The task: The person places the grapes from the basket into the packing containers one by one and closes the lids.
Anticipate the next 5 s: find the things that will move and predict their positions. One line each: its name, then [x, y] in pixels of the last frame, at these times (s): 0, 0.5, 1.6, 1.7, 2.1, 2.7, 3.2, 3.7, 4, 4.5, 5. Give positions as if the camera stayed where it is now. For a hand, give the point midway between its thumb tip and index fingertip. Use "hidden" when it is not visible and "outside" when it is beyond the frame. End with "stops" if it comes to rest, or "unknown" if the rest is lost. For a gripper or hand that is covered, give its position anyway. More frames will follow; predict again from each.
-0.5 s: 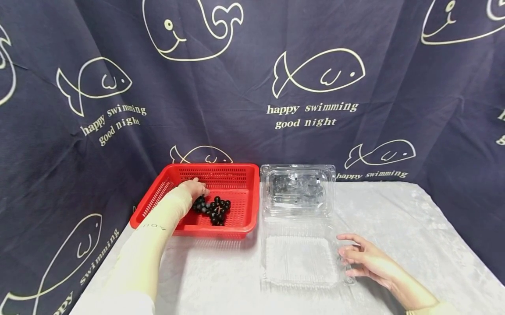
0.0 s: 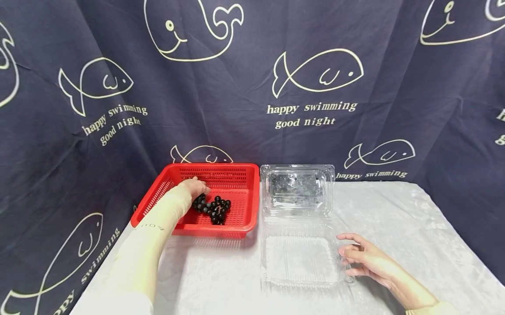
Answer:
large bunch of dark blue grapes: [199, 203] hidden [199, 189] [199, 189] [200, 184] [202, 179] [204, 177] [208, 172] [213, 171] [223, 169] [237, 176]

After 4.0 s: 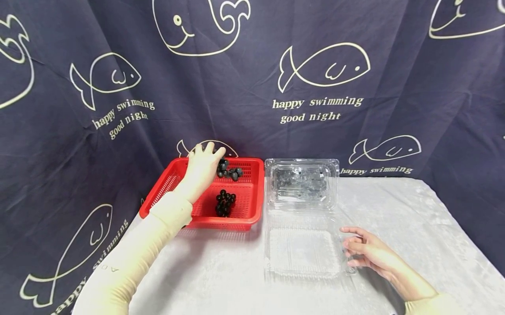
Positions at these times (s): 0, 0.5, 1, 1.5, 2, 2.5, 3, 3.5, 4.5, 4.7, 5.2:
large bunch of dark blue grapes: [219, 165] [229, 163] [243, 170] [255, 178] [268, 188] [278, 199] [286, 208] [296, 220] [298, 235] [298, 237] [298, 243]
left hand: [221, 157] [231, 155] [244, 160] [257, 165] [270, 174] [280, 186] [291, 195] [302, 207] [307, 225] [308, 228] [309, 233]

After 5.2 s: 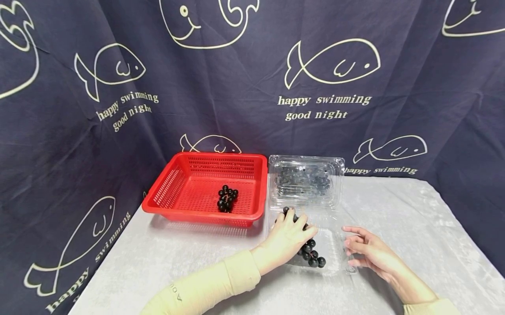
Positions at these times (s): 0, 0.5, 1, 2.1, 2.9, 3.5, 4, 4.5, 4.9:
left hand: [312, 232] [311, 234] [309, 240] [307, 247] [302, 245] [293, 223] [283, 209] [265, 199] [256, 196]

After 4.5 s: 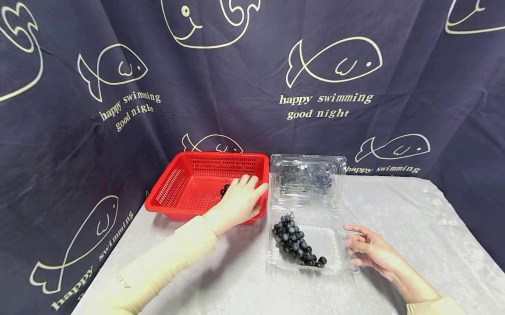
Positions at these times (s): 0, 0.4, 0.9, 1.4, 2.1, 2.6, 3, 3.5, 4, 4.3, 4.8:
small bunch of glossy black grapes: [226, 192] [226, 192] [226, 192] [226, 192] [234, 196] stops
left hand: [267, 198] [258, 196] [249, 194] [244, 196] [244, 199] [240, 203] [239, 202] stops

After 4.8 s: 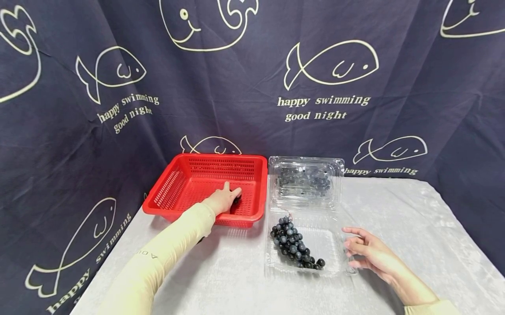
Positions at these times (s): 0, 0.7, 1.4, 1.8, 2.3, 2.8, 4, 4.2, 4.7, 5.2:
small bunch of glossy black grapes: [234, 199] [234, 191] [236, 181] [240, 178] [246, 174] [258, 172] [290, 180] [296, 184] [310, 198] [317, 209]
left hand: [237, 200] [239, 198] [242, 188] [246, 185] [251, 179] [263, 179] [296, 186] [301, 191] [313, 205] [319, 216]

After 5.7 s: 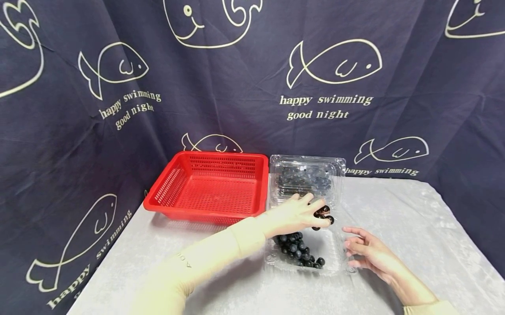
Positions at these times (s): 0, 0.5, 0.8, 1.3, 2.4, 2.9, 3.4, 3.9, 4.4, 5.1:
small bunch of glossy black grapes: [320, 217] [323, 226] [325, 229] [325, 234] [325, 239] [320, 239] stops
left hand: [325, 222] [327, 231] [331, 237] [336, 242] [336, 247] [332, 239] [321, 232] [321, 229] [314, 225] [308, 223]

